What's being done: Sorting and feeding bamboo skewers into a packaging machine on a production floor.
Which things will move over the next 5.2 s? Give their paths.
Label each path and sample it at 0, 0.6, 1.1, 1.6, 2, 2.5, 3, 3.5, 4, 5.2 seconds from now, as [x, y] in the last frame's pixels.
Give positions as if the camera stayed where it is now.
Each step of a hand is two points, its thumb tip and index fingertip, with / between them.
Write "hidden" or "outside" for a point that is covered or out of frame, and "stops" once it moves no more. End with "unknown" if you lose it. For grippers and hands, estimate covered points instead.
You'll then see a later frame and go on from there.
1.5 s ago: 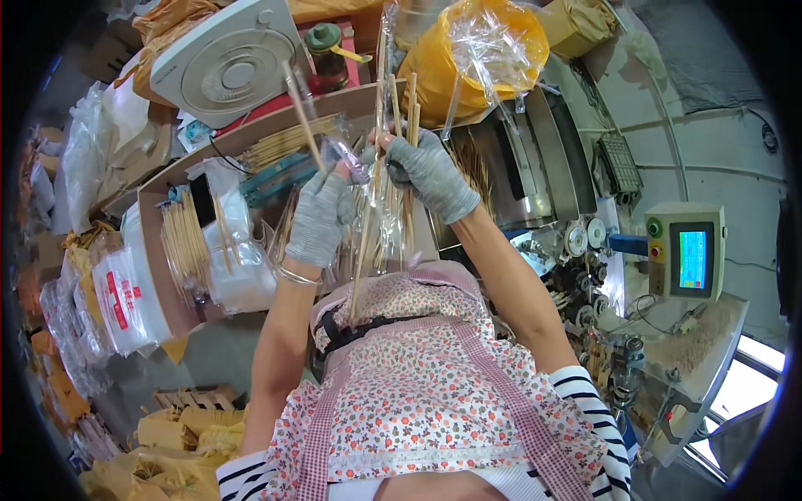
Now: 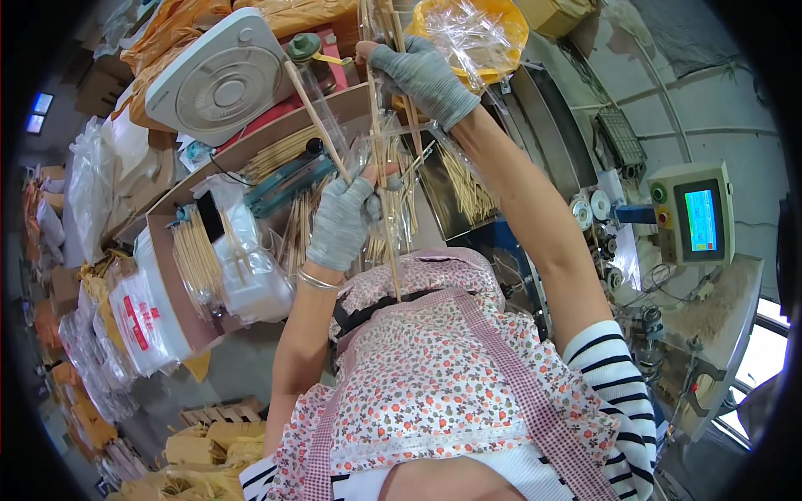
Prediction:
bunch of bare bamboo skewers: [405, 75] [412, 74] [488, 111] [484, 136] [480, 147] [465, 68] [449, 92] [439, 133] [425, 166] [429, 262]
bamboo skewers in clear plastic wrap: [320, 125] [330, 122] [349, 76] [357, 80] [352, 87] [392, 72] [415, 94] [389, 137] [336, 126] [325, 131]
long bamboo skewer with clear sleeve: [381, 157] [388, 153] [393, 116] [403, 121] [401, 129] [381, 179] [422, 198] [412, 182] [397, 182] [388, 221]
left hand: [372, 167]/[392, 169] [381, 169]/[398, 171] [351, 125]/[352, 136] [343, 128]/[337, 133] [346, 131]/[336, 146] [417, 105]/[425, 112] [434, 141]/[438, 155] [413, 183]/[420, 188] [381, 175]/[388, 181] [381, 174]/[388, 174]
right hand: [364, 48]/[359, 54] [376, 47]/[369, 64] [476, 74]/[480, 80] [473, 101]/[476, 108] [475, 108]/[469, 113] [445, 32]/[442, 39] [429, 65]/[430, 74] [413, 132]/[410, 135] [399, 177]/[402, 180] [416, 253]/[411, 251]

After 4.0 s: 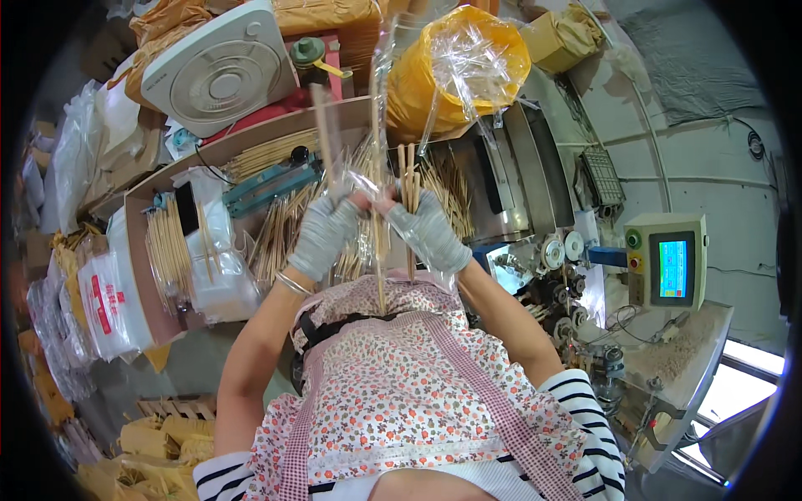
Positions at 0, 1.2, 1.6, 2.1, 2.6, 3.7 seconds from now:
bunch of bare bamboo skewers: [409, 194] [399, 287] [440, 160] [407, 249] [424, 157] [611, 97]
bamboo skewers in clear plastic wrap: [326, 140] [315, 144] [362, 202] [325, 194] [372, 180] [158, 285]
long bamboo skewer with clear sleeve: [378, 207] [364, 244] [384, 223] [389, 221] [397, 220] [625, 90]
left hand: [363, 196]/[369, 203] [364, 197]/[370, 197] [399, 258]/[404, 259] [378, 254]/[382, 236] [392, 235]/[402, 248] [211, 279]/[214, 273]
right hand: [381, 203]/[384, 205] [387, 277]/[383, 274] [411, 176]/[400, 174] [396, 255]/[395, 239] [402, 172]/[396, 173] [654, 81]/[641, 79]

